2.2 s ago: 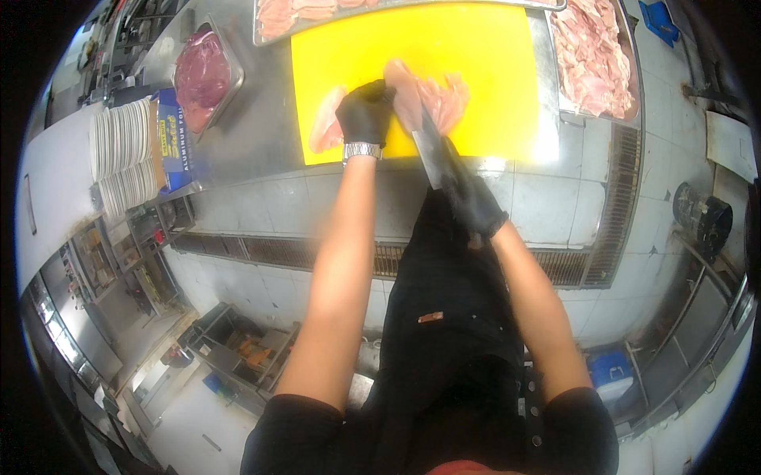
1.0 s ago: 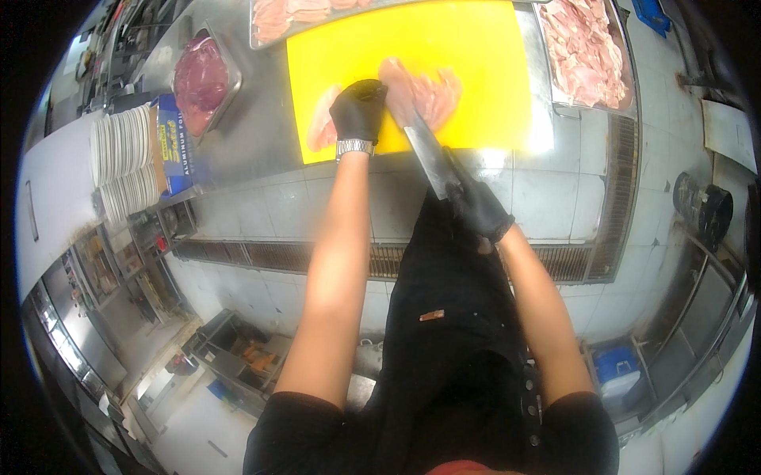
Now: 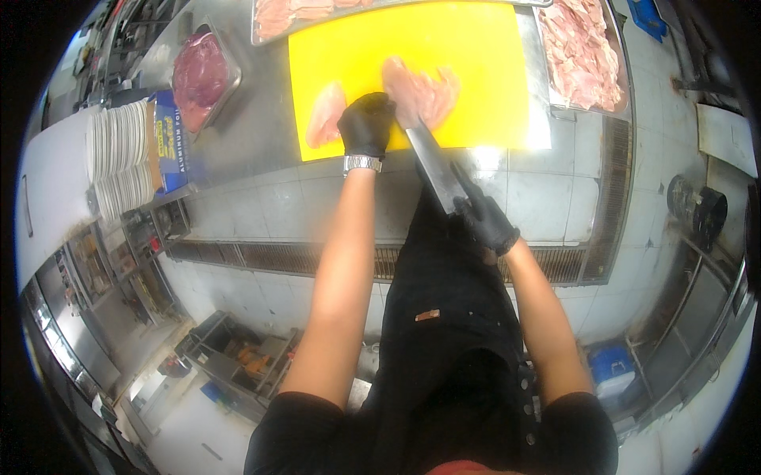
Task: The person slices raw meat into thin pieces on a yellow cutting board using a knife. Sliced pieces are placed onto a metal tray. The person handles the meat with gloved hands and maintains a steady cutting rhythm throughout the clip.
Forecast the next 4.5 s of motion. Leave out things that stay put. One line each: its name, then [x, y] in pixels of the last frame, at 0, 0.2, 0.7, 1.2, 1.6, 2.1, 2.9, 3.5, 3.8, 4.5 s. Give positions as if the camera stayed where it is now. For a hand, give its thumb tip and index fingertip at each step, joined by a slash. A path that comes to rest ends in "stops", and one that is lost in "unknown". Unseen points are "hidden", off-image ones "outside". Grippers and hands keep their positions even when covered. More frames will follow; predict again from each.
large kitchen knife: [434, 164] [433, 167] [435, 176] [443, 176] [415, 118] [406, 118] [408, 121] [422, 124] [406, 117] [408, 119]
left hand: [390, 102]/[385, 99] [388, 103]/[384, 100] [407, 79]/[388, 54] [375, 94]/[371, 73] [371, 80]/[360, 68] [374, 81]/[358, 70] [378, 81]/[363, 69] [375, 79]/[363, 69] [374, 76]/[363, 70] [370, 77]/[366, 75]
right hand: [457, 199]/[454, 162] [460, 206]/[457, 170] [459, 218]/[458, 180] [469, 240]/[467, 202] [445, 179]/[443, 138] [433, 179]/[431, 138] [430, 179]/[429, 141] [445, 189]/[447, 147] [437, 179]/[433, 138] [441, 182]/[436, 146]

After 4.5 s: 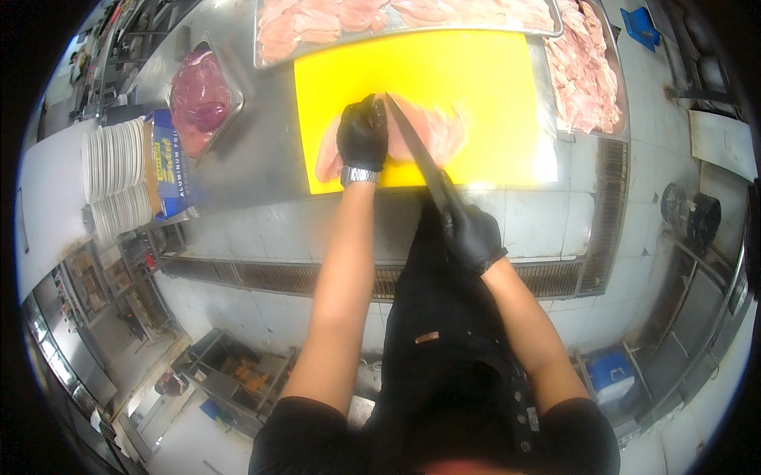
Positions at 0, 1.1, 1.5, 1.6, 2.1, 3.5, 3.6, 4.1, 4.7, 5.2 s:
left hand: [379, 108]/[374, 104] [381, 110]/[377, 96] [386, 120]/[381, 98] [387, 125]/[382, 101] [383, 125]/[377, 101] stops
right hand: [451, 215]/[446, 180] [446, 211]/[446, 171] [445, 212]/[444, 170] [445, 210]/[443, 170] [445, 200]/[441, 160] [437, 216]/[440, 178] [438, 216]/[440, 180] [446, 205]/[444, 162] [438, 198]/[435, 160] [437, 216]/[435, 179]

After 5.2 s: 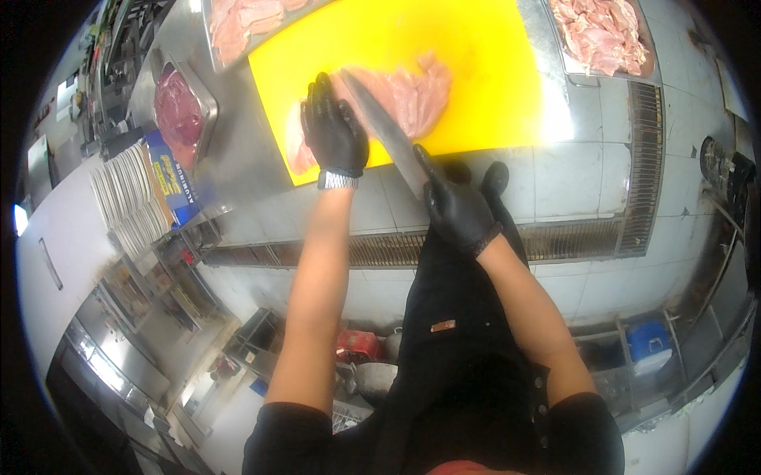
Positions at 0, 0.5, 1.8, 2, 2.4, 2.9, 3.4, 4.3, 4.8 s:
large kitchen knife: [390, 133] [387, 129] [380, 131] [381, 131] [380, 133] [382, 132] [377, 126] [380, 135] [383, 147]
left hand: [344, 100]/[329, 76] [342, 104]/[327, 79] [351, 116]/[326, 86] [340, 116]/[320, 94] [339, 117]/[334, 95] [361, 109]/[329, 75] [369, 128]/[330, 89] stops
right hand: [429, 192]/[420, 150] [425, 182]/[417, 139] [417, 184]/[406, 146] [416, 182]/[410, 141] [416, 183]/[408, 145] [418, 184]/[410, 142] [414, 182]/[403, 145] [412, 181]/[404, 139] [413, 194]/[405, 153]

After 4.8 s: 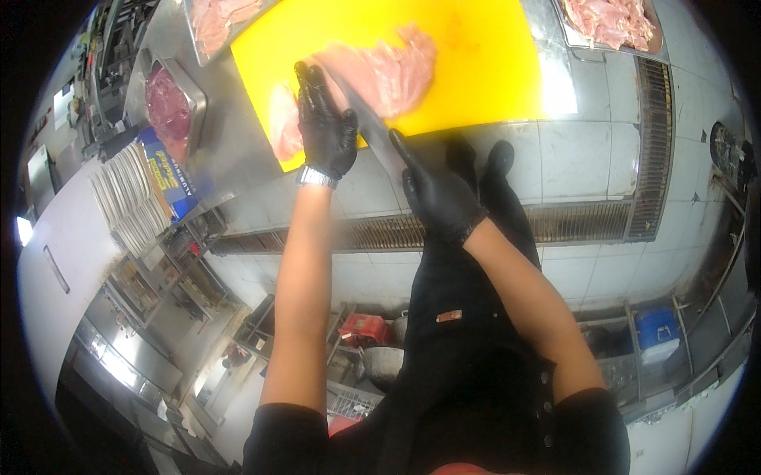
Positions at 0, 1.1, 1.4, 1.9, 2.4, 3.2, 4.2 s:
large kitchen knife: [371, 127] [392, 172] [387, 132] [356, 105] [363, 110] [363, 118] [382, 157]
left hand: [356, 106]/[314, 66] [323, 87]/[297, 72] [323, 102]/[299, 77] [339, 108]/[322, 102] [310, 85]/[305, 67] [319, 94]/[318, 86] [329, 85]/[313, 92]
right hand: [405, 176]/[395, 133] [438, 232]/[426, 190] [433, 204]/[425, 155] [398, 152]/[384, 109] [404, 167]/[393, 122] [402, 171]/[390, 124] [418, 210]/[408, 162]

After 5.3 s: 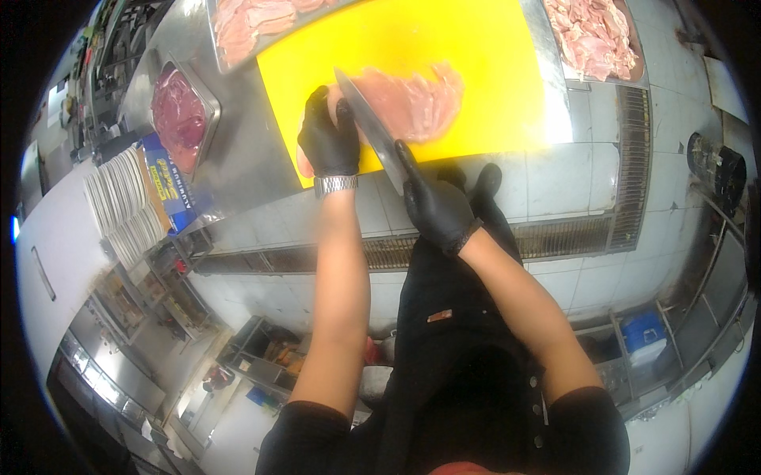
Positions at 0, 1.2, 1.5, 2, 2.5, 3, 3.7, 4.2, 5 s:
large kitchen knife: [375, 131] [381, 140] [387, 131] [391, 132] [391, 131] [382, 137] [374, 134] [375, 138] [380, 155]
small chicken fillet: [303, 159] [303, 159] [303, 159] [310, 128] [273, 62] stops
left hand: [345, 103]/[327, 93] [340, 92]/[326, 92] [348, 105]/[324, 94] [321, 128]/[299, 109] [339, 101]/[323, 95] [346, 104]/[326, 94] [346, 114]/[332, 93] [347, 112]/[334, 90] [342, 113]/[328, 90]
right hand: [409, 186]/[402, 141] [415, 199]/[410, 155] [420, 197]/[419, 153] [430, 193]/[425, 150] [428, 195]/[426, 154] [419, 199]/[414, 157] [412, 195]/[408, 151] [412, 197]/[407, 155] [416, 212]/[410, 171]

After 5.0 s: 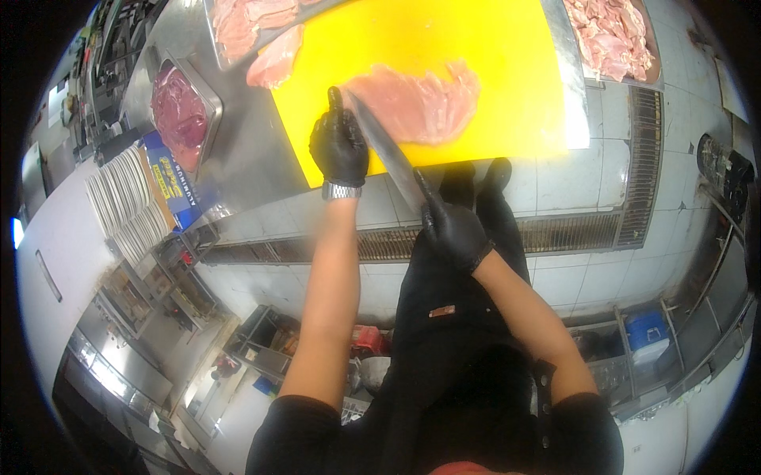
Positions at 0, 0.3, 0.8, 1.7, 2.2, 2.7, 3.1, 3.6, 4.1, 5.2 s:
large kitchen knife: [390, 154] [397, 170] [384, 139] [387, 146] [387, 150] [386, 152] [400, 155] [379, 142] [376, 140] [368, 131]
left hand: [350, 112]/[335, 87] [350, 114]/[334, 91] [348, 120]/[334, 95] [353, 117]/[333, 115] [351, 117]/[334, 116] [347, 117]/[333, 117] [346, 122]/[328, 112] [346, 129]/[335, 105] [348, 129]/[337, 94] [370, 147]/[342, 102]
right hand: [426, 214]/[421, 171] [432, 228]/[428, 186] [426, 201]/[418, 157] [422, 210]/[420, 166] [417, 217]/[416, 171] [420, 218]/[418, 175] [432, 226]/[431, 182] [416, 209]/[413, 165] [412, 207]/[410, 162] [402, 198]/[399, 158]

